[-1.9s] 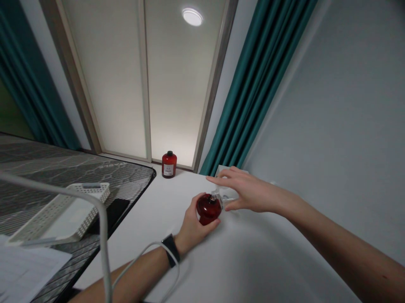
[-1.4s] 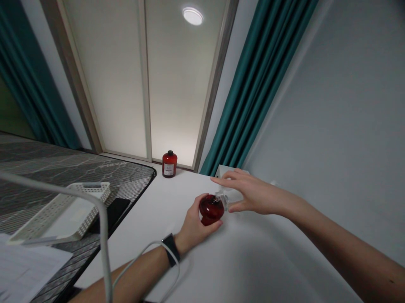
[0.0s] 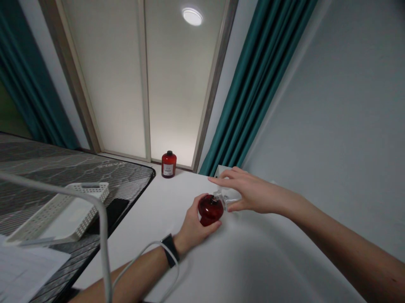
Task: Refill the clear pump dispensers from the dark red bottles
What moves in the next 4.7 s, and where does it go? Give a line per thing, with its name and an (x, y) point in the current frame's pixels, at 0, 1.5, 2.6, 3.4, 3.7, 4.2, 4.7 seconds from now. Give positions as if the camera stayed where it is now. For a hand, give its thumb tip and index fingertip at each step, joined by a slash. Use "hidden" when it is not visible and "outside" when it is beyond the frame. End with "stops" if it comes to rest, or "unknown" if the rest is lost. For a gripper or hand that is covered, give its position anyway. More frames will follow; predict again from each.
uncapped dark red bottle: (210, 210) (211, 210) (211, 210) (210, 208) (210, 204) (211, 186) (210, 182)
clear square dispenser bottle: (230, 194) (231, 193) (231, 193) (231, 203) (232, 199) (223, 171) (215, 166)
left hand: (218, 221)/(208, 195) (218, 221)/(209, 195) (219, 221)/(209, 195) (216, 219)/(208, 194) (214, 215)/(208, 192) (214, 195)/(209, 178) (211, 190)/(205, 174)
right hand: (226, 210)/(207, 180) (227, 209)/(206, 182) (226, 207)/(207, 183) (228, 205)/(234, 191) (230, 200)/(237, 191) (220, 173)/(228, 166) (212, 170)/(217, 158)

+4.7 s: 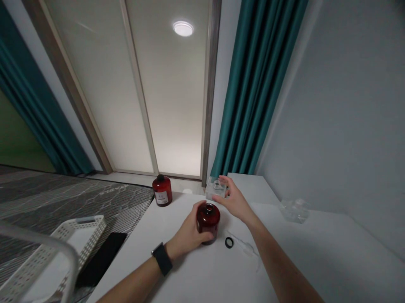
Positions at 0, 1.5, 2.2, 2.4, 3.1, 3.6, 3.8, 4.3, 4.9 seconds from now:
left hand: (213, 229)/(205, 201) (206, 193)/(209, 178) (207, 197)/(210, 177) stops

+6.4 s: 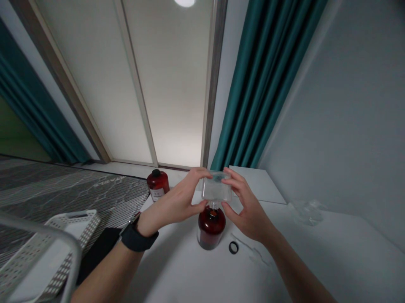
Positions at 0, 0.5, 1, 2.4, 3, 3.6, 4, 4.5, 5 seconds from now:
right hand: (225, 202)/(221, 183) (224, 202)/(220, 183) (226, 202)/(221, 183) (227, 202)/(227, 171) (227, 203)/(227, 171) (228, 204)/(228, 172) stops

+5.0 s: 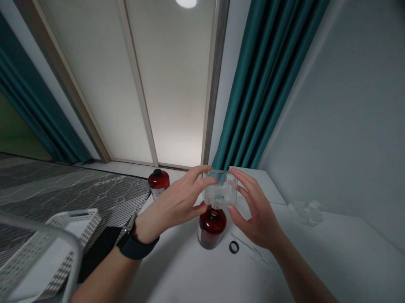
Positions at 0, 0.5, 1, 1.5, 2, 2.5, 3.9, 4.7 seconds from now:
left hand: (205, 199)/(217, 183) (205, 200)/(218, 183) (205, 201)/(220, 173) (206, 202)/(221, 178) (207, 202)/(221, 181) (210, 202)/(223, 182) (209, 201)/(222, 182) (210, 202)/(214, 169)
right hand: (231, 204)/(231, 173) (230, 205)/(233, 171) (230, 208)/(232, 174) (229, 211)/(232, 179) (229, 213)/(232, 181) (229, 214)/(233, 183) (230, 214)/(233, 183) (226, 199)/(231, 173)

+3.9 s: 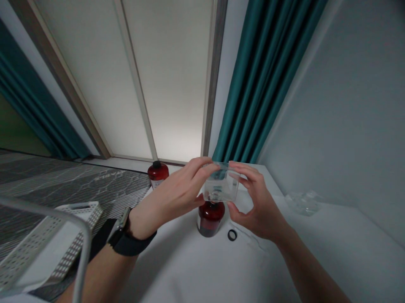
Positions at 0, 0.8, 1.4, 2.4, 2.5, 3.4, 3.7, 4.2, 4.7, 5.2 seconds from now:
uncapped dark red bottle: (211, 217) (211, 217) (211, 217) (215, 229) (217, 231) (219, 234) stops
clear square dispenser bottle: (221, 183) (217, 177) (206, 174) (187, 209) (188, 216) (216, 287) (222, 290) (219, 289) stops
white pump head with tube: (253, 240) (253, 240) (253, 240) (253, 240) (253, 240) (253, 240) (253, 240) (256, 243) (251, 239) (263, 235)
left hand: (208, 189)/(221, 170) (209, 191)/(213, 158) (201, 177)/(201, 164) (184, 208)/(186, 198) (184, 214)/(187, 204) (207, 293)/(206, 268) outside/(216, 265) outside/(212, 273) outside/(214, 267) outside/(214, 268)
right hand: (229, 201)/(232, 170) (225, 188)/(230, 163) (224, 187)/(226, 170) (212, 232)/(225, 191) (213, 235)/(226, 195) outside/(217, 258) outside/(220, 267) (257, 244)/(258, 239) (251, 248)/(254, 238) (265, 241)/(267, 237)

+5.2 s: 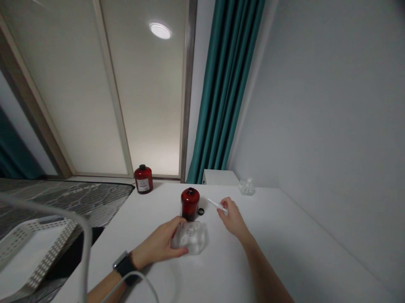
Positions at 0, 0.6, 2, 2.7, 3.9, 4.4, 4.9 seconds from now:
white pump head with tube: (221, 207) (218, 218) (196, 227) stops
right hand: (220, 209)/(221, 206) (215, 222)/(213, 217) (197, 238)/(194, 210) (196, 236)/(194, 211) (198, 233)/(198, 205) stops

